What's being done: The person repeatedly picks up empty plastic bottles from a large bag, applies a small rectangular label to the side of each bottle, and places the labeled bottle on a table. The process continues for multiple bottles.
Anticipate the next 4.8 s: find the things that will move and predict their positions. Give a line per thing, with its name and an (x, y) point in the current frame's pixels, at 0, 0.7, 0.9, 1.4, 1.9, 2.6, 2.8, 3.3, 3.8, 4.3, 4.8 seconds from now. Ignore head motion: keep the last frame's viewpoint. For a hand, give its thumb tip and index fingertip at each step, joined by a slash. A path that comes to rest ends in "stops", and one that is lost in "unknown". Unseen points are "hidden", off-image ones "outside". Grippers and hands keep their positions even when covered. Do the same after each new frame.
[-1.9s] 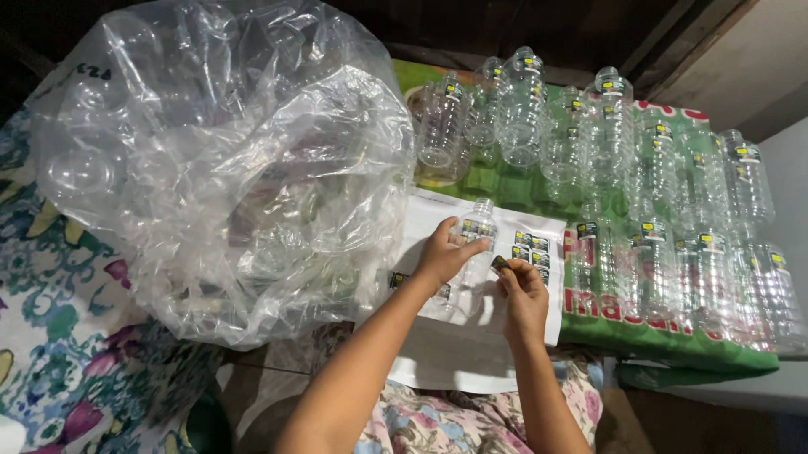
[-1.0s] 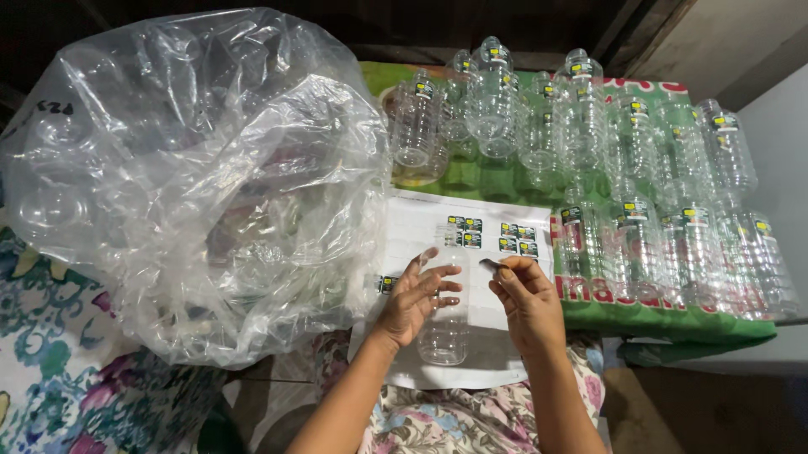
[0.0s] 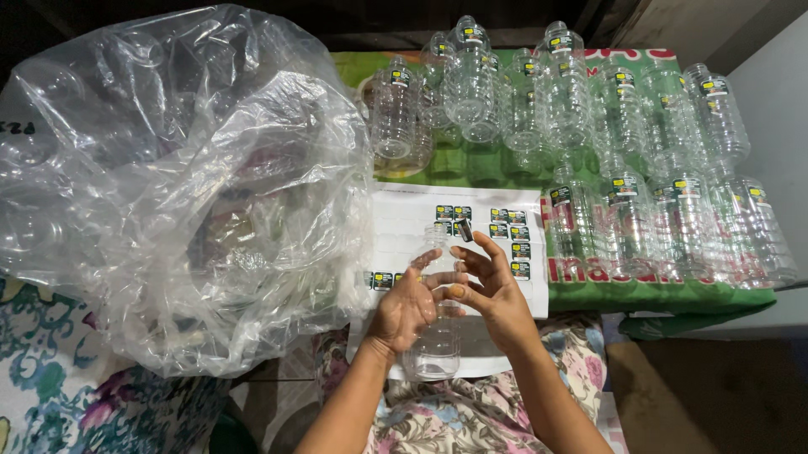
small black and yellow label: (465, 231) (459, 238) (463, 264) (471, 274) (471, 275) (457, 285) (456, 285) (448, 289) stops
left hand: (410, 265)/(442, 249) (436, 295)/(429, 257) (434, 289)/(431, 255) (423, 277)/(424, 253) (429, 280)/(430, 255) (436, 280)/(417, 239) stops
right hand: (454, 291)/(475, 236) (448, 295)/(467, 243) (472, 273)/(474, 261) (486, 275)/(486, 268) (481, 277)/(478, 261) (472, 285)/(469, 281) (469, 284)/(467, 283) (462, 286)/(464, 270) stops

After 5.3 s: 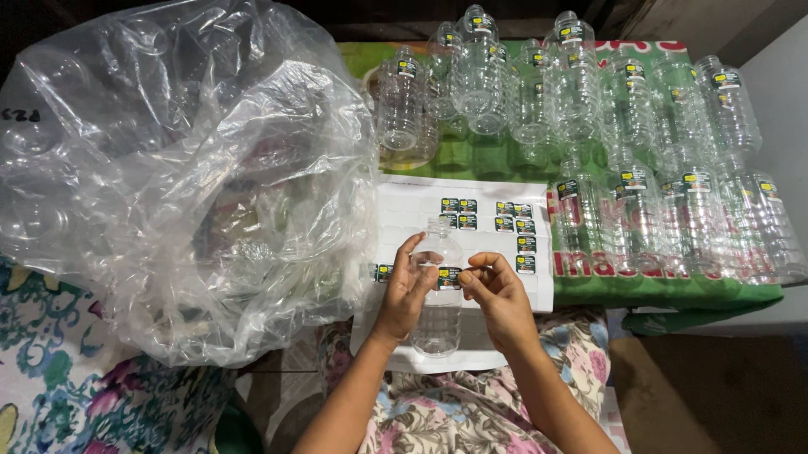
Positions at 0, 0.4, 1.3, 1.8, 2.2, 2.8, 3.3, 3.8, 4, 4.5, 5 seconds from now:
clear plastic bottle: (437, 291) (433, 294) (438, 298) (437, 295) (430, 285) (464, 242) (494, 220) (471, 185) (471, 177) (479, 178) (463, 174)
small black and yellow label: (448, 277) (442, 275) (447, 283) (440, 276) (427, 258) (460, 214) (499, 189) (447, 170) (448, 165) (450, 167) (435, 166)
large clear plastic bag: (194, 180) (194, 180) (194, 180) (194, 180) (194, 180) (194, 180) (194, 180) (194, 180) (194, 180) (194, 180) (165, 198)
white sheet of labels: (458, 271) (458, 271) (458, 271) (458, 271) (458, 271) (458, 271) (452, 271) (447, 289) (448, 291) (442, 285) (412, 282)
left hand: (433, 270)/(423, 234) (428, 269)/(418, 235) (435, 274)/(429, 238) (426, 270)/(420, 236) (411, 254)/(408, 229) (439, 251)/(429, 222) (457, 272)/(443, 237) (460, 312)/(446, 276) (457, 312)/(444, 280) (464, 302)/(451, 271) (297, 275)/(292, 268)
right hand: (464, 276)/(470, 264) (473, 270)/(474, 261) (466, 273)/(472, 262) (456, 284)/(467, 266) (447, 293)/(457, 260) (480, 270)/(495, 235) (498, 241)/(517, 214) (475, 207)/(488, 173) (482, 201)/(489, 163) (513, 202)/(519, 188) (367, 276)/(357, 264)

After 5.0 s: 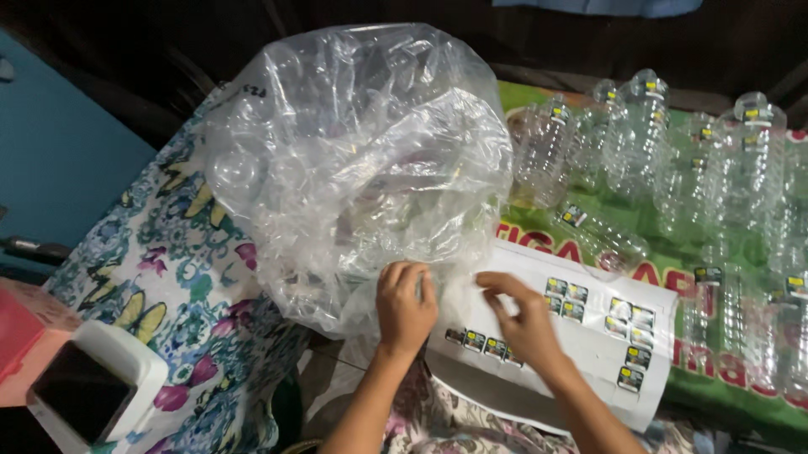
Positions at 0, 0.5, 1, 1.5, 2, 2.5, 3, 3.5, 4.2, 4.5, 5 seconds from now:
large clear plastic bag: (360, 179) (357, 184) (355, 178) (366, 194) (357, 208) (362, 217) (364, 238) (342, 230) (330, 217) (338, 219) (330, 221)
left hand: (427, 274)/(424, 267) (353, 208)/(333, 157) (312, 145)/(301, 116) (335, 221)/(328, 213) (341, 251)/(335, 247) (337, 227)/(326, 200) (279, 196)/(273, 185) (148, 165)/(152, 162) (217, 166)/(172, 130) (296, 182)/(296, 165) (365, 238)/(339, 204)
right hand: (485, 296)/(479, 282) (414, 267)/(414, 217) (419, 282)/(419, 229) (387, 252)/(387, 195) (386, 209)/(368, 178) (382, 203)/(379, 204) (376, 191)/(388, 162) (377, 294)/(342, 248) (399, 236)/(375, 213) (392, 276)/(362, 270) (410, 277)/(387, 267)

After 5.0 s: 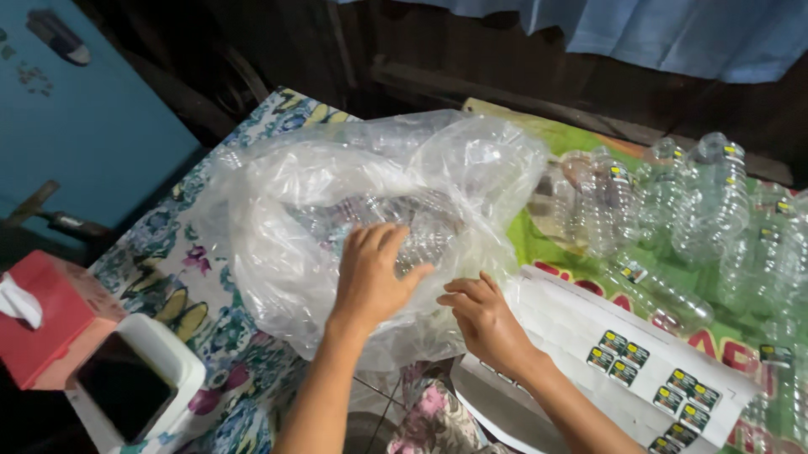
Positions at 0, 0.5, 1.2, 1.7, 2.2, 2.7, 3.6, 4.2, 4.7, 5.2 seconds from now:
clear plastic bottle: (407, 242) (443, 250) (611, 392) (555, 344) (575, 346) (564, 343) (567, 345) (566, 346) (582, 351) (599, 393)
small black and yellow label: (636, 353) (636, 353) (636, 353) (636, 353) (636, 353) (636, 353) (631, 358) (633, 361) (690, 347) (709, 337)
large clear plastic bag: (372, 236) (359, 221) stops
left hand: (425, 270)/(403, 231) (448, 280)/(439, 227) (609, 435)/(589, 346) (569, 362)/(547, 315) (583, 372)/(569, 314) (575, 351)/(560, 306) (582, 356)/(563, 309) (580, 352)/(562, 309) (568, 352)/(582, 320) (593, 382)/(621, 365)
right hand: (464, 314)/(443, 301) (520, 377)/(515, 367) (624, 394)/(644, 357) (652, 397)/(660, 380) (619, 362)/(634, 354) (617, 364)/(627, 355) (622, 358)/(625, 357) (632, 359)/(633, 363) (639, 375)/(679, 351) (627, 379)/(676, 342)

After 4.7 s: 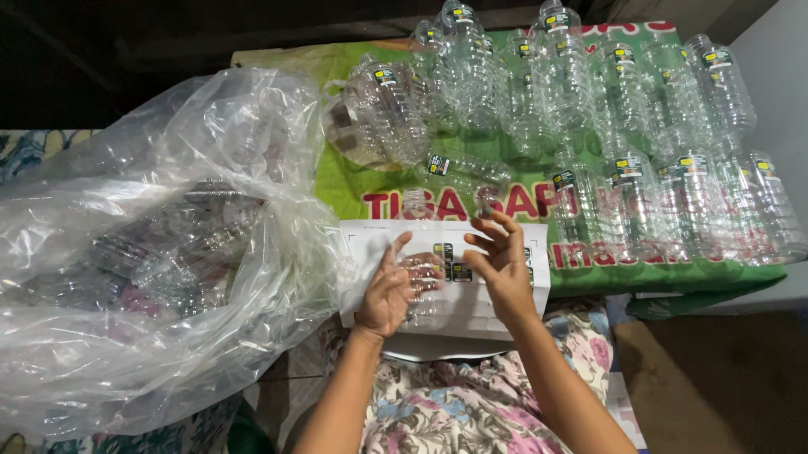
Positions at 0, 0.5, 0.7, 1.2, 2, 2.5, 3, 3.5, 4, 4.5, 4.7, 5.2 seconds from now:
clear plastic bottle: (418, 262) (437, 294) (438, 299) stops
small black and yellow label: (477, 217) (473, 205) (473, 207) (485, 220) (457, 287) (455, 288) stops
left hand: (402, 272)/(410, 233) (420, 292)/(449, 257) (415, 294)/(449, 265) (432, 281)/(420, 250) (434, 286)/(415, 245) (433, 285)/(417, 246) (432, 285)/(417, 245) (432, 284)/(417, 246) (433, 286)/(417, 246) (436, 287)/(418, 249) (436, 285)/(418, 250) (432, 282)/(416, 250)
right hand: (468, 255)/(491, 217) (450, 269)/(480, 212) (460, 261)/(481, 215) (488, 249)/(498, 226) (475, 281)/(472, 261) (471, 279)/(472, 264) stops

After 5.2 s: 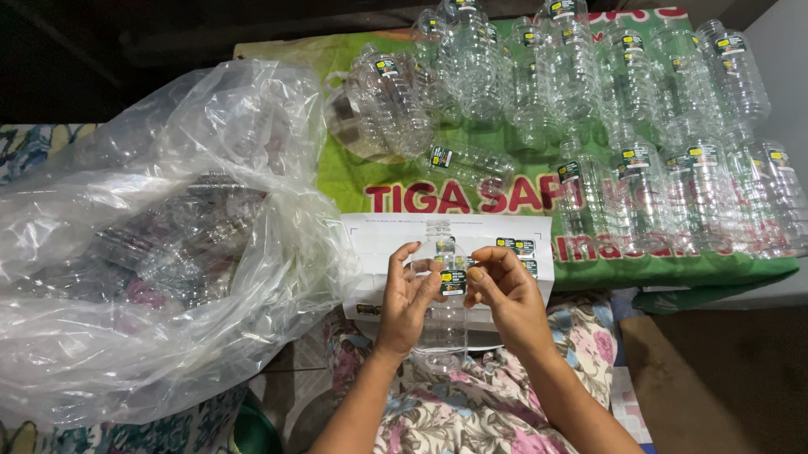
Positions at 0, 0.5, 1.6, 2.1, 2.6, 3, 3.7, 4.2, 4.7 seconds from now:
clear plastic bottle: (441, 298) (443, 299) (425, 265) (520, 202) (465, 208) (459, 190) (438, 218) stops
clear plastic bottle: hidden hidden hidden hidden hidden hidden hidden (166, 256) (140, 274)
small black and yellow label: (453, 282) (452, 284) (418, 236) (528, 181) (442, 199) (437, 183) (406, 222) stops
white sheet of labels: (447, 275) (447, 275) (447, 275) (441, 277) (444, 284) (443, 288) (419, 305) stops
left hand: (434, 277)/(419, 244) (432, 276)/(420, 243) (391, 246)/(384, 226) (463, 282)/(448, 251) (465, 299)/(453, 269) (468, 299)/(454, 270) (416, 275)/(409, 259) (226, 274)/(167, 240) (186, 279)/(106, 265)
right hand: (476, 271)/(474, 260) (472, 271)/(475, 256) (441, 311)/(448, 253) (520, 254)/(542, 213) (483, 241)/(493, 198) (479, 210)/(493, 175) (447, 227)/(453, 204) (330, 296)/(324, 275) (330, 306)/(330, 275)

